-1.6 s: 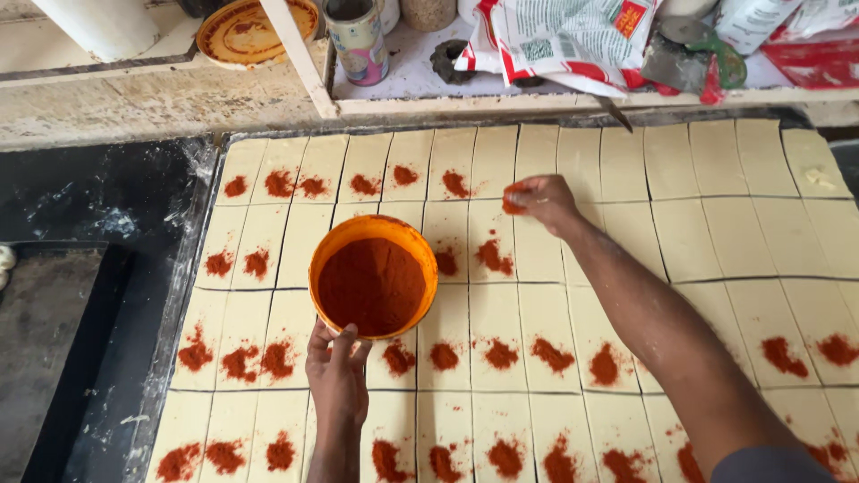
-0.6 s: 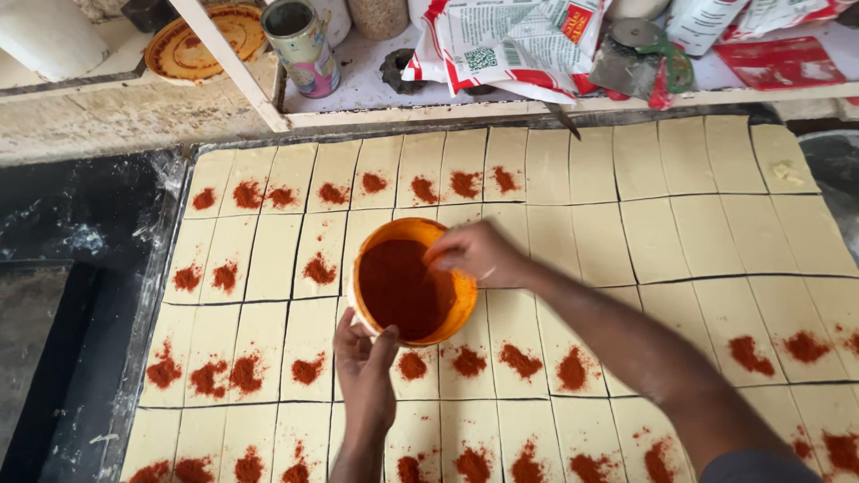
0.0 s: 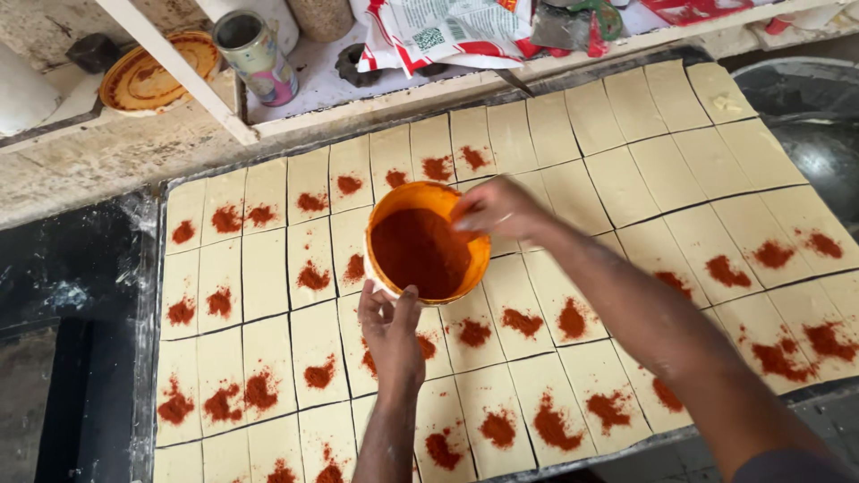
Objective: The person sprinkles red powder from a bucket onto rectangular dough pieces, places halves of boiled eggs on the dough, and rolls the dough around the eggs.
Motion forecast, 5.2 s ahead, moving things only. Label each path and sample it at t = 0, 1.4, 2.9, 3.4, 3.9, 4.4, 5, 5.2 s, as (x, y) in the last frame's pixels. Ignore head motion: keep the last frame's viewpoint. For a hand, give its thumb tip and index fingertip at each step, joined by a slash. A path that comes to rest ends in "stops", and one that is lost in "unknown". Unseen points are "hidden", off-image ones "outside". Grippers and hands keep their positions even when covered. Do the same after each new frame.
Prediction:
bucket of red powder: (427, 244) (506, 216) (567, 210) (625, 207) (682, 206) (688, 208) (681, 194) (693, 187)
left hand: (411, 293)/(371, 282) (498, 257)/(449, 247) (560, 253)/(511, 244) (619, 250)/(560, 236) (671, 244)/(609, 229) (676, 243)/(614, 235) (682, 236)/(637, 229) (687, 228)/(664, 228)
right hand: (461, 227)/(456, 219) (517, 217)/(510, 204) (663, 174)/(657, 169) (709, 168)/(698, 159) (638, 248)/(634, 241) (764, 152)/(757, 146) (777, 155)/(771, 152) (776, 136)/(770, 131)

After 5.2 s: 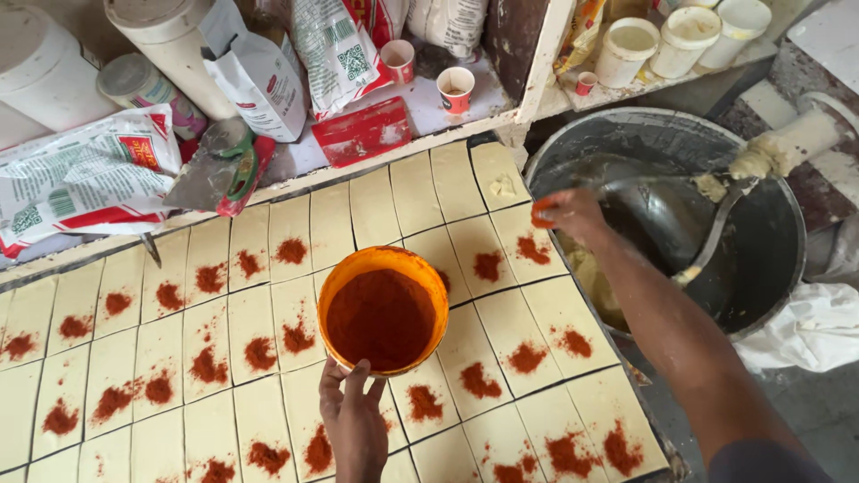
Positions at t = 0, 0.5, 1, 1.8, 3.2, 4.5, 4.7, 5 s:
bucket of red powder: (383, 310) (347, 315) (365, 301) (309, 323) outside outside outside outside
left hand: (362, 363)/(351, 359) (337, 365)/(327, 369) (357, 350)/(318, 344) (301, 378)/(287, 378) outside outside outside outside
right hand: (541, 213)/(538, 208) (491, 166)/(487, 163) (384, 302)/(383, 294) (426, 190)/(427, 186) (402, 257)/(395, 248) (407, 481)/(394, 467) (455, 457)/(447, 446) (473, 443)/(463, 428)

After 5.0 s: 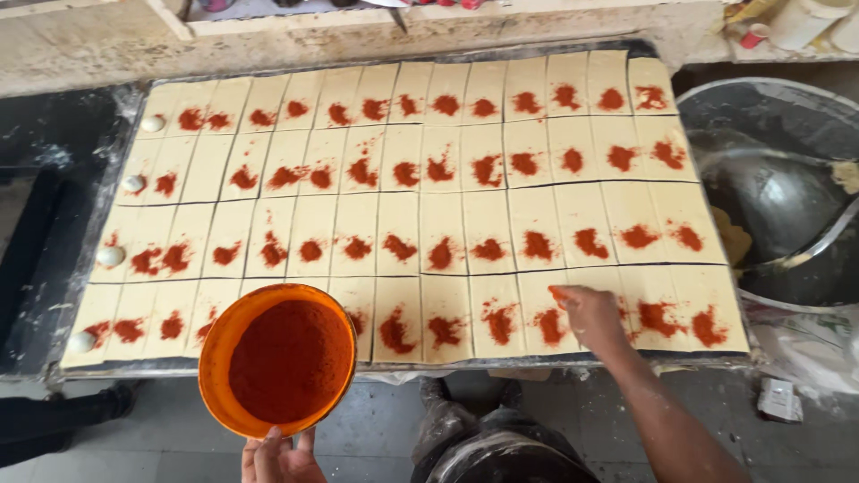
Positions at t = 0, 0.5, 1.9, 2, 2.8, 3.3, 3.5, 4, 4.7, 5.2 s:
bucket of red powder: (278, 361) (178, 350) (348, 274) (351, 266) (346, 271) (430, 266) (447, 276) (424, 245) (351, 222) (340, 266)
left hand: (274, 433)/(263, 403) (162, 419)/(162, 394) (320, 308)/(299, 295) (323, 301)/(303, 289) (313, 310)/(307, 296) (382, 283)/(373, 264) (402, 288)/(390, 269) (379, 263)/(374, 249) (317, 245)/(320, 234) (290, 294)/(297, 283)
right hand: (565, 304)/(557, 292) (446, 268)/(442, 259) (297, 264)/(302, 259) (316, 262)/(319, 257) (358, 265)/(358, 255) (400, 274)/(403, 260) (417, 267)/(420, 255) (408, 237)/(406, 218) (422, 258)/(428, 241) (446, 307)/(447, 294)

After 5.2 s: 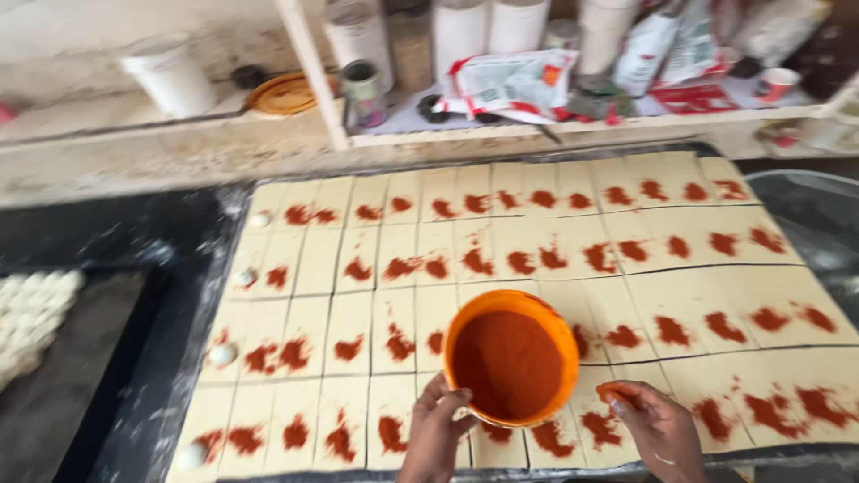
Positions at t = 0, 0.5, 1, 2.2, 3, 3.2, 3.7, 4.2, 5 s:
bucket of red powder: (510, 358) (572, 407) (596, 452) (331, 440) (257, 356) (261, 334) (293, 312) (263, 232) (256, 64)
stained round bucket lid: (289, 94) (289, 94) (289, 94) (289, 94) (270, 100) (234, 128) (295, 308) (256, 226) (251, 33)
left hand: (462, 392)/(459, 379) (526, 453)/(515, 435) outside/(538, 482) outside (222, 408)/(226, 391) (227, 384)/(221, 372) (267, 343)/(258, 337) (221, 254)/(241, 263) (229, 54)/(249, 73)
right hand: (614, 399)/(608, 384) (698, 422)/(693, 403) (730, 460)/(720, 434) (422, 375)/(427, 345) (284, 122)/(280, 111) (283, 173)/(287, 155) (360, 304)/(362, 300) (335, 267)/(340, 255) (536, 447)/(539, 450)

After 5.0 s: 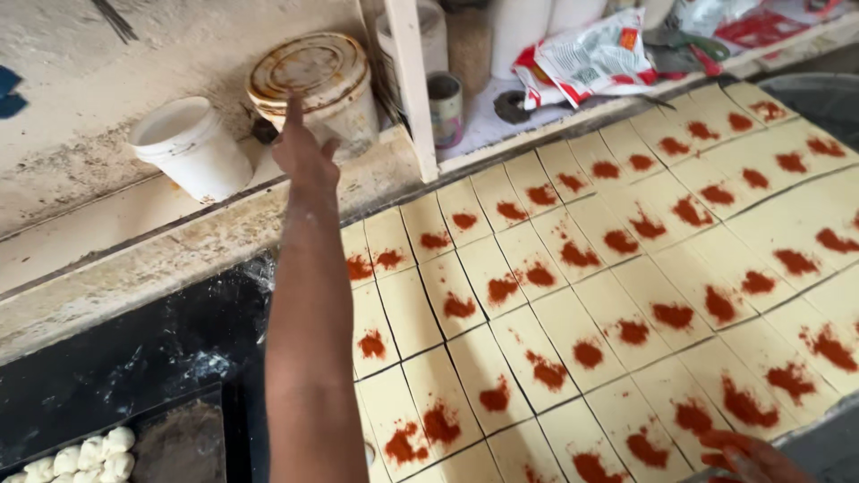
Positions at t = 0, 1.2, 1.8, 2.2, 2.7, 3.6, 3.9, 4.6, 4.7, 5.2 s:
bucket of red powder: (319, 105) hidden hidden hidden hidden hidden hidden (312, 146) stops
rectangular dough piece: (356, 434) (356, 434) (356, 434) (356, 434) (356, 434) (380, 422) (375, 430) (373, 467) stops
left hand: (292, 99)/(306, 117) outside outside outside outside (351, 389)/(336, 387) (347, 405)/(339, 401) (310, 389)/(312, 384) (306, 348)/(304, 342) (326, 307)/(314, 310)
right hand: (716, 434)/(706, 435) outside outside outside outside (382, 463)/(365, 437) (370, 412)/(361, 383) (345, 392)/(343, 374) (329, 372)/(327, 352) (341, 356)/(332, 339)

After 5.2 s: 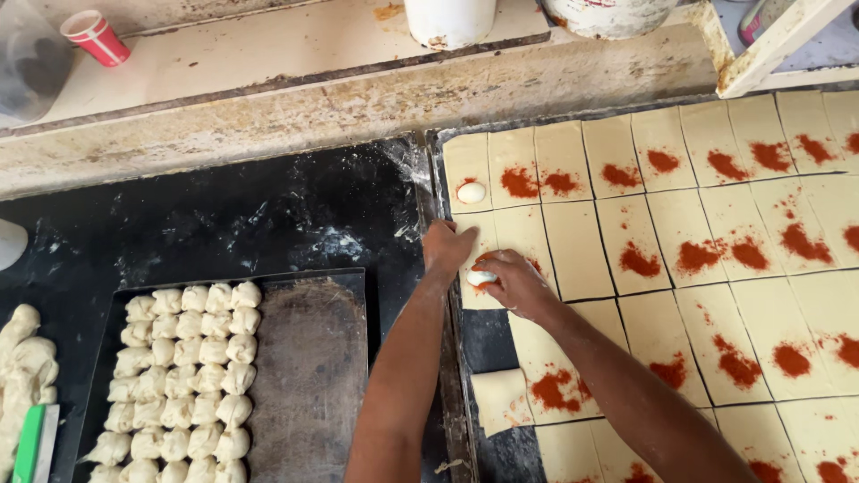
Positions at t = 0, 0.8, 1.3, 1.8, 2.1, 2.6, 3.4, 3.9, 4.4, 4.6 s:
rectangular dough piece: (502, 401) (502, 401) (502, 401) (502, 401) (502, 401) (499, 404) (503, 379) stops
rectangular dough piece: (481, 259) (485, 278) stops
rectangular dough piece: (468, 173) (468, 173) (468, 173) (466, 186) (462, 195) (471, 201) stops
left hand: (471, 230)/(453, 229) (481, 277)/(487, 265) (487, 288)/(487, 265) (466, 341)/(452, 314) (484, 350)/(468, 324) (496, 417)/(484, 383) outside outside outside outside
right hand: (485, 288)/(477, 268) (501, 267)/(498, 269) (481, 203)/(480, 190) (466, 171)/(474, 153) (469, 203)/(471, 197) (480, 238)/(484, 213) outside/(591, 470) outside outside outside

